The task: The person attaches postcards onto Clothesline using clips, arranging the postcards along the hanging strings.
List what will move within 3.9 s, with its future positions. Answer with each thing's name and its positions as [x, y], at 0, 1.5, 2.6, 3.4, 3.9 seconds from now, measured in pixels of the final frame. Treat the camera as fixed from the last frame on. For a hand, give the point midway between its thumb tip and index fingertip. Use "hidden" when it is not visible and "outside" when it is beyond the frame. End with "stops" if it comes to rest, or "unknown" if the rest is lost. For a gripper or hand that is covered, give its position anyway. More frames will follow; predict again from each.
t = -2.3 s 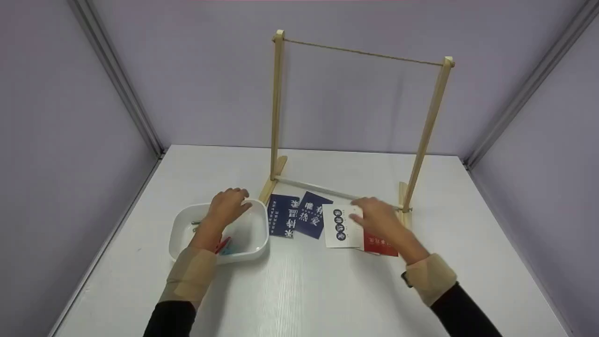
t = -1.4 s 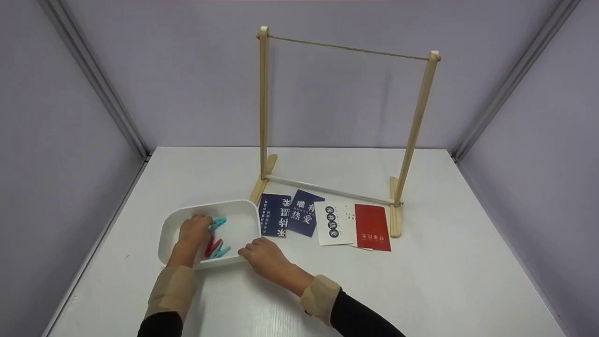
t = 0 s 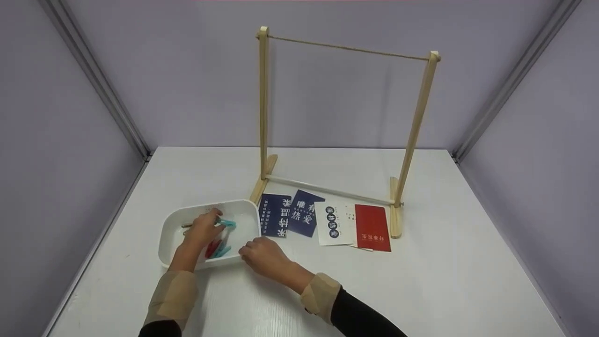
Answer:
light blue clothes clip: [226, 224] [237, 245] [235, 233] [239, 231] [308, 207]
left hand: [221, 222] [210, 264] [210, 264] [212, 264] [283, 216]
right hand: [240, 255] [235, 246] [229, 236] [235, 229] [312, 205]

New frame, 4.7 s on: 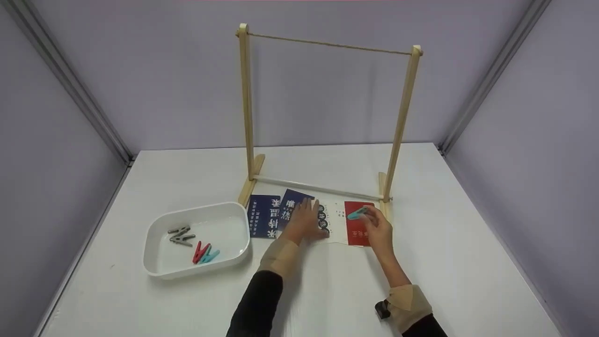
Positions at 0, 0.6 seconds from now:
left hand: [321, 217] [320, 205]

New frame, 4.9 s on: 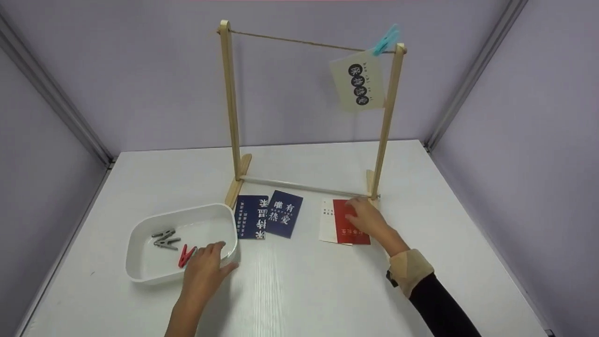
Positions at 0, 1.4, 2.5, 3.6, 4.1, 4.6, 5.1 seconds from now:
gray clothes clip: [167, 243] hidden [174, 235] [181, 241] [185, 243] [185, 240] [197, 177]
red postcard: [350, 223] [349, 223] [349, 229] [340, 233] [340, 232] [342, 230] [326, 159]
left hand: [229, 254] [173, 246] [178, 234] [180, 239] [181, 239] [180, 236] [188, 175]
right hand: [345, 208] [346, 227] [351, 214] [331, 226] [331, 225] [332, 214] [339, 153]

